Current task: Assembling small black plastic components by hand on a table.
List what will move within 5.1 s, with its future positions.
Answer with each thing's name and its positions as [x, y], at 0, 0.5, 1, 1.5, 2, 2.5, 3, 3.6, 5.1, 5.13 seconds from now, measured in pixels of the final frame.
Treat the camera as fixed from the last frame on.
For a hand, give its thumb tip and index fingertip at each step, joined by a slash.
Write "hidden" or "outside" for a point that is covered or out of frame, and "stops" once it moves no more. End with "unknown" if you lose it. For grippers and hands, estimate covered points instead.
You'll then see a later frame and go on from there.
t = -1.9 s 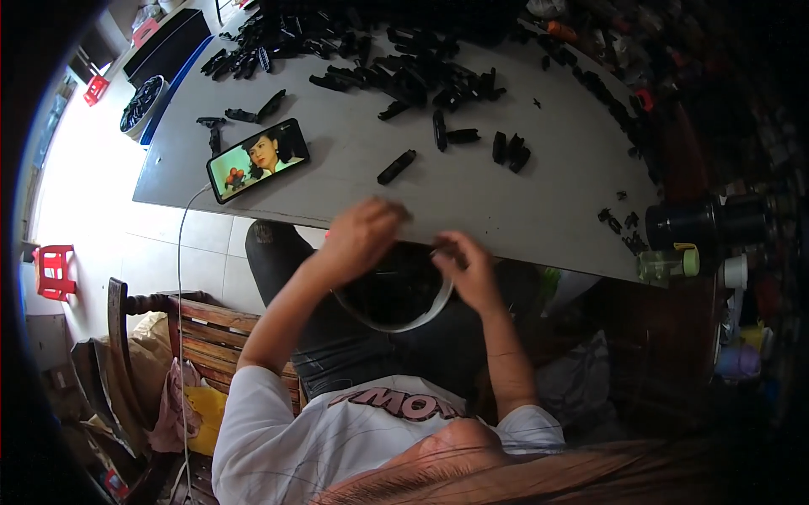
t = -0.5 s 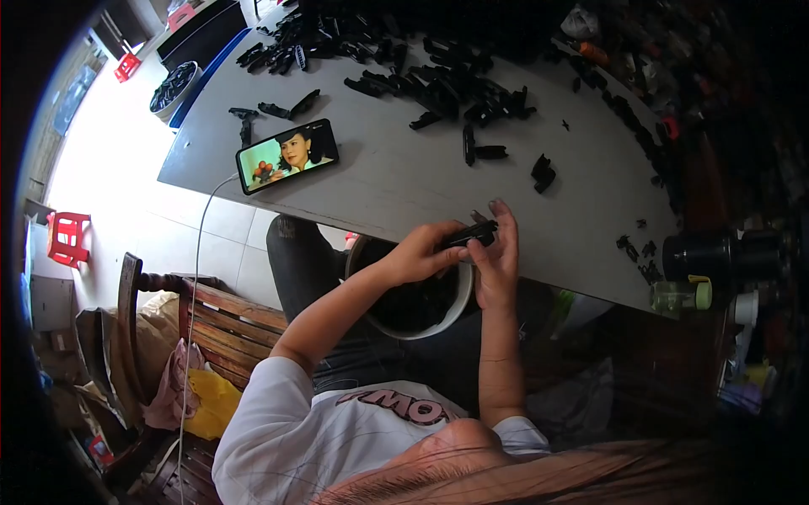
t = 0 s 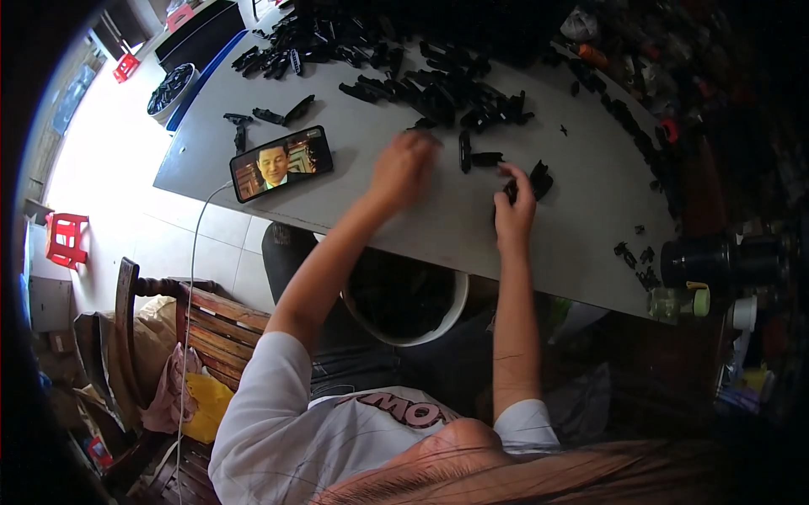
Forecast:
long black plastic part: [487, 159] [439, 171] [474, 234] hidden hidden hidden hidden hidden hidden hidden
long black plastic part: [464, 150] [464, 150] [464, 150] [464, 140] [459, 178] [466, 233] hidden hidden hidden hidden
long black plastic part: [425, 124] [425, 124] [425, 124] [425, 124] [425, 124] [425, 124] [425, 124] [448, 183] [401, 292] [393, 287]
black plastic cover: [538, 174] [538, 174] [538, 174] [538, 174] [538, 174] [538, 174] [538, 174] [501, 219] [416, 294] [416, 294]
black plastic cover: [542, 187] [542, 187] [542, 187] [540, 192] [522, 213] [487, 241] hidden hidden hidden hidden
black plastic cover: [509, 193] [509, 196] [492, 248] hidden hidden hidden hidden hidden hidden hidden
left hand: [436, 168]/[442, 150] [435, 172]/[438, 163] [472, 253]/[478, 234] [474, 170]/[474, 151] [441, 194]/[452, 170] [458, 251]/[460, 229] [419, 164]/[430, 143] [440, 181]/[442, 181] [388, 300]/[391, 279] [386, 298]/[390, 276]
right hand: [496, 188]/[499, 170] [504, 194]/[511, 183] [485, 240]/[493, 221] [549, 200]/[550, 186] [510, 211]/[516, 196] [466, 234]/[479, 224] [490, 228]/[495, 214] [508, 215]/[509, 197] [403, 293]/[408, 279] [405, 294]/[412, 276]

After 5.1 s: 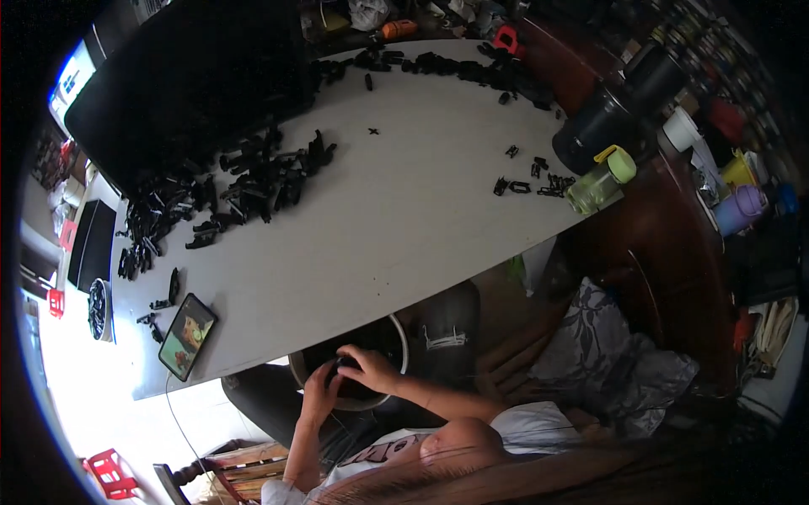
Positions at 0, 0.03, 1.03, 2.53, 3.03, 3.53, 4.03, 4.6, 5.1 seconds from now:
bunch of black plastic covers: [436, 66] [436, 66] [436, 66] [409, 110] [357, 169] [348, 193] stops
bunch of long black plastic parts: [259, 187] [259, 187] [259, 187] [259, 187] [269, 197] [272, 230] [273, 226] [269, 251] [239, 254]
left hand: [339, 378]/[331, 359] [337, 377]/[328, 358] [337, 273]/[340, 261] [336, 279]/[332, 263] [271, 167]/[255, 150] [278, 208]/[264, 186] [277, 212]/[265, 187] [274, 238]/[266, 213] [272, 315]/[277, 297]
right hand: [340, 367]/[339, 353] [342, 368]/[340, 349] [315, 82]/[314, 70] [402, 115]/[401, 101] [337, 180]/[336, 156] [390, 121]/[398, 109] [405, 145]/[413, 126] [410, 193]/[409, 180] [368, 282]/[349, 273]

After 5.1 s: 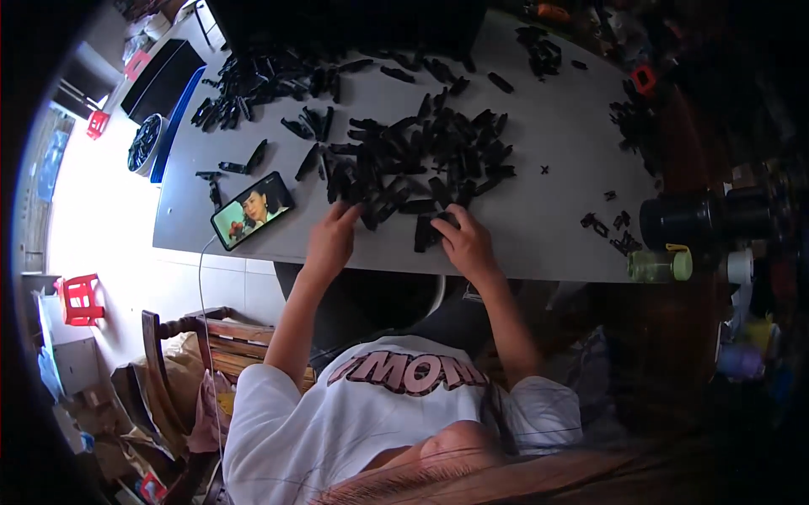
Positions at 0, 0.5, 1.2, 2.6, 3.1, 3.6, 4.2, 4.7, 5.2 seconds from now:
long black plastic part: hidden hidden hidden [394, 204] [394, 204] [393, 204] [405, 241] hidden hidden
black plastic cover: hidden hidden hidden [417, 206] [417, 206] [411, 204] [421, 240] [400, 229] hidden
left hand: [348, 223]/[361, 209] [377, 215]/[382, 206] [399, 251]/[395, 230] [380, 207]/[386, 206] [410, 278]/[411, 263] [393, 216]/[395, 197] [415, 259]/[414, 236] [374, 239]/[377, 225] [348, 213]/[357, 198]
right hand: [447, 235]/[437, 220] [444, 231]/[450, 208] [402, 259]/[413, 237] [436, 232]/[432, 213] [415, 263]/[421, 252] [418, 217]/[418, 202] [425, 241]/[426, 227] [413, 224]/[417, 207] [464, 185]/[462, 174]

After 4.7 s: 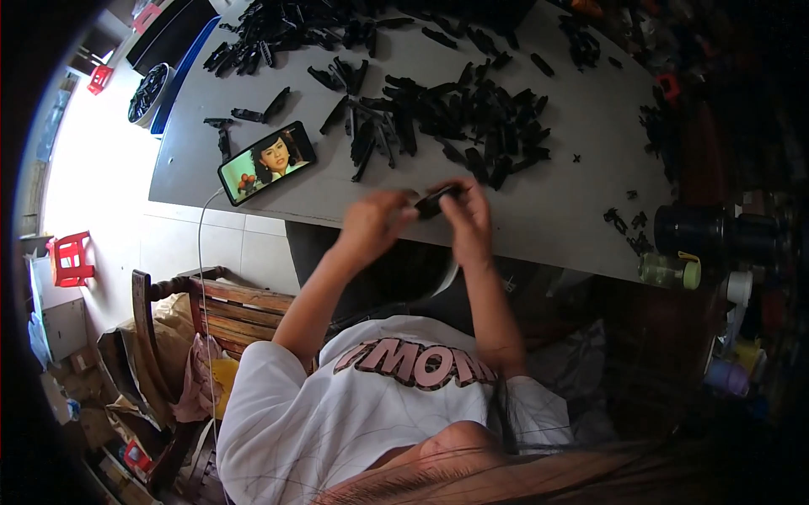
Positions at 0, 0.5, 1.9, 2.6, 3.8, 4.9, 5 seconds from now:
left hand: [402, 207]/[406, 193] [374, 176]/[385, 161] [398, 167]/[394, 145] [402, 192]/[402, 177] [372, 138]/[363, 124] [425, 219]/[431, 202] [426, 227]/[433, 211]
right hand: [447, 196]/[452, 178] [499, 163]/[499, 151] [508, 184]/[515, 180] [440, 198]/[436, 182] [478, 172]/[483, 169] [434, 202]/[436, 184] [433, 208]/[434, 191]

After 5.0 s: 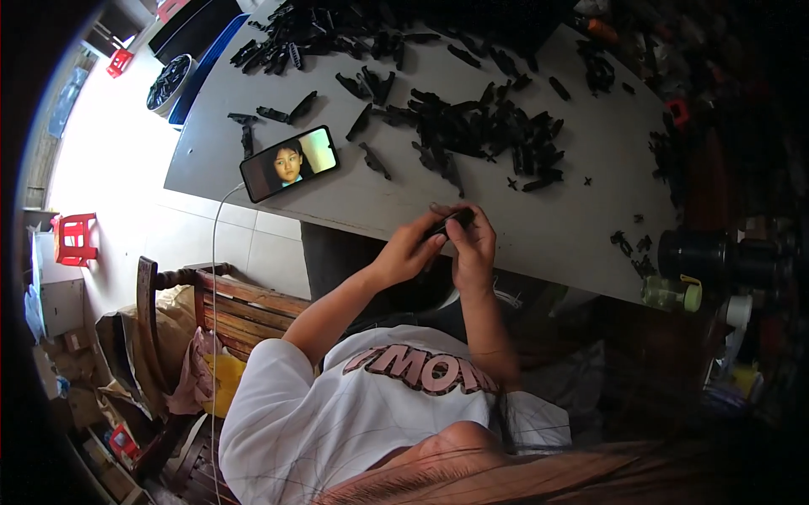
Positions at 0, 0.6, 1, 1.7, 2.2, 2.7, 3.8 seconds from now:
long black plastic part: [374, 160] [376, 168] [417, 187] [427, 205] [412, 196] [413, 197] [444, 241]
black plastic cover: [537, 184] [533, 195] [451, 216] [445, 241] [481, 240] [497, 242] [470, 238]
left hand: [443, 239]/[449, 224] [377, 182]/[376, 165] [405, 190]/[415, 185] [430, 210]/[436, 198] [418, 206]/[422, 193] [416, 207]/[419, 194] [449, 253]/[455, 237]
right hand: [451, 221]/[452, 205] [530, 194]/[536, 183] [466, 205]/[464, 195] [440, 231]/[446, 218] [489, 209]/[493, 204] [500, 245]/[504, 229] [459, 236]/[464, 232]

